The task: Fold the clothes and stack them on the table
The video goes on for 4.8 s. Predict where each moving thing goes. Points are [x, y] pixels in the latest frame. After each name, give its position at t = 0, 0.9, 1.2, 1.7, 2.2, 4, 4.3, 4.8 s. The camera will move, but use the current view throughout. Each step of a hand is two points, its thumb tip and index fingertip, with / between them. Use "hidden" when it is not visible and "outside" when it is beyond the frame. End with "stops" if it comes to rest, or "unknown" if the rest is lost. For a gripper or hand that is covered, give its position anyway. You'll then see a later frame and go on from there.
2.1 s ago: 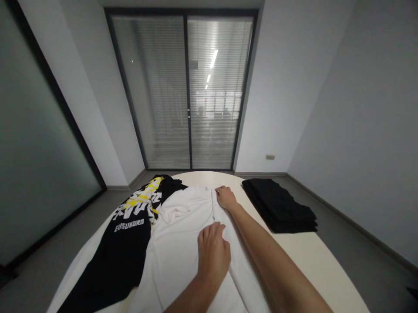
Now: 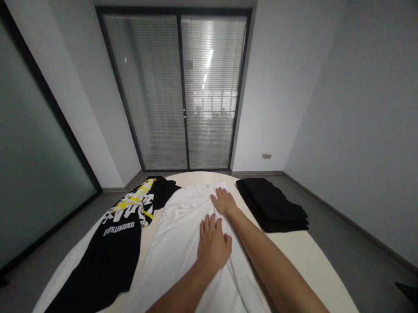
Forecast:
white T-shirt: [195, 237] [204, 233] [207, 245] [206, 257] [206, 256] [204, 258] stops
left hand: [224, 235]/[221, 219] [232, 221]/[232, 211] [244, 264]/[248, 260] [249, 309]/[256, 298] outside outside outside outside
right hand: [212, 195]/[217, 189] [224, 188]/[221, 186] [235, 209]/[228, 207] [239, 234]/[233, 224] [242, 242]/[236, 230] [230, 241]/[238, 244] [232, 233]/[234, 241] [242, 230]/[238, 225]

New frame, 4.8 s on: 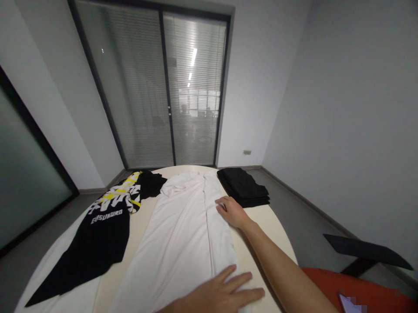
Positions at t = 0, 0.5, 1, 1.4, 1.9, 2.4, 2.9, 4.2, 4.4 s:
white T-shirt: [187, 228] [189, 229] [190, 230] [190, 228] [190, 228] [189, 225] [192, 226] [199, 231] [197, 228]
left hand: outside outside/[260, 311] [235, 308]/[244, 278] [218, 308]/[233, 259] [219, 290]/[228, 263] [215, 310]/[229, 270] [217, 310]/[241, 305] [201, 239]/[206, 227] [167, 209]/[170, 200]
right hand: [219, 205]/[216, 202] [214, 212]/[210, 202] [211, 213]/[210, 202] [212, 208]/[209, 201] [209, 210]/[207, 201] [206, 208]/[207, 198] [205, 209]/[209, 196] [207, 211]/[210, 202] [204, 200]/[210, 198]

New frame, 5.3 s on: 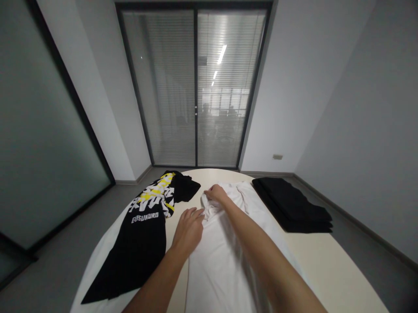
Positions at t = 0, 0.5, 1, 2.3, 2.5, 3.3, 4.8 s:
left hand: [198, 223]/[207, 218] [197, 221]/[201, 211] [194, 219]/[193, 207] [195, 221]/[202, 215] [196, 223]/[206, 220] [198, 222]/[207, 216] [196, 222]/[201, 213]
right hand: [205, 192]/[209, 194] [210, 179]/[208, 182] [206, 192]/[208, 187] [216, 206]/[211, 203] [220, 199]/[220, 198] [223, 198]/[220, 196] [212, 187]/[210, 184]

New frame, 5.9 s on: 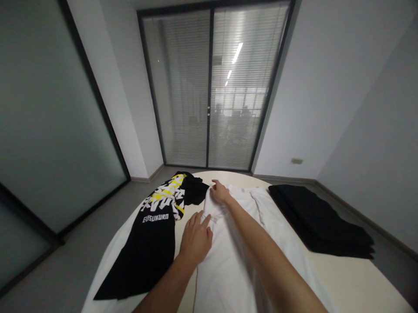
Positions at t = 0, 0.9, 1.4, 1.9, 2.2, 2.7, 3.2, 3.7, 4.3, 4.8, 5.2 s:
white T-shirt: [240, 243] [246, 254] [245, 256] [248, 256] [253, 256] [258, 260] [263, 264] [267, 267] [270, 264] [260, 253] [257, 249]
left hand: [207, 228]/[210, 215] [205, 226]/[208, 215] [210, 230]/[214, 217] [210, 245]/[213, 228] [221, 255]/[221, 246] [229, 299]/[231, 273] outside/[254, 277] outside outside/[284, 312] [244, 299]/[250, 260] [231, 312]/[222, 280]
right hand: [212, 189]/[212, 183] [211, 212]/[212, 203] [206, 200]/[214, 201] [216, 201]/[217, 203] [225, 202]/[223, 199] [231, 204]/[229, 196] [236, 203]/[234, 190] [245, 209]/[238, 195] [243, 209]/[244, 202] [240, 202]/[244, 195] [241, 197]/[245, 190]

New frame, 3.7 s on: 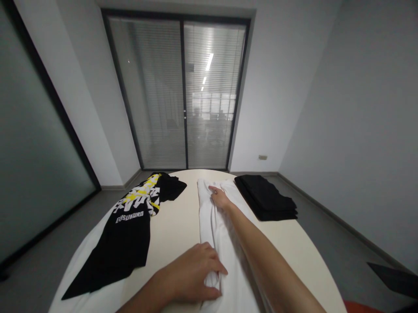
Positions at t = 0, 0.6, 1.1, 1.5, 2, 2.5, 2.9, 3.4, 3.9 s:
white T-shirt: [226, 235] [228, 232] [223, 228] [220, 224] [222, 237] [224, 241] stops
left hand: [219, 300]/[229, 277] [220, 301]/[231, 258] [206, 259]/[212, 231] [194, 269]/[189, 250] [189, 281]/[193, 260] [193, 237]/[201, 230] [196, 240]/[203, 232] [195, 234]/[202, 229] [194, 235]/[202, 229]
right hand: [213, 197]/[209, 187] [212, 197]/[213, 191] [210, 192]/[214, 186] [211, 187]/[214, 182] [219, 234]/[221, 234] [203, 297]/[195, 295] [221, 305]/[222, 302] outside outside

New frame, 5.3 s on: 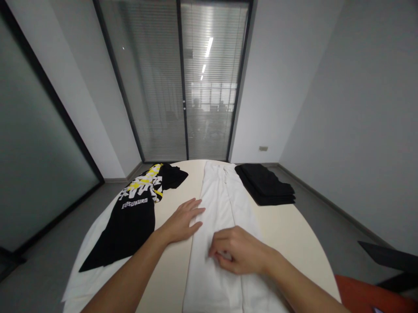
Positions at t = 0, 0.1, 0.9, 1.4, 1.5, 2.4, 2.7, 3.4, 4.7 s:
left hand: [200, 225]/[206, 212] [203, 234]/[211, 217] outside outside/[238, 311] outside [222, 287]/[228, 288] [225, 291]/[238, 298] [232, 311]/outside [245, 303]/[252, 301]
right hand: [221, 260]/[210, 262] [231, 241]/[221, 241] [234, 235]/[230, 228] [234, 234]/[228, 224] [234, 234]/[228, 224] [249, 245]/[238, 247] [246, 243]/[238, 246] [230, 233]/[220, 228] [244, 224]/[235, 227]

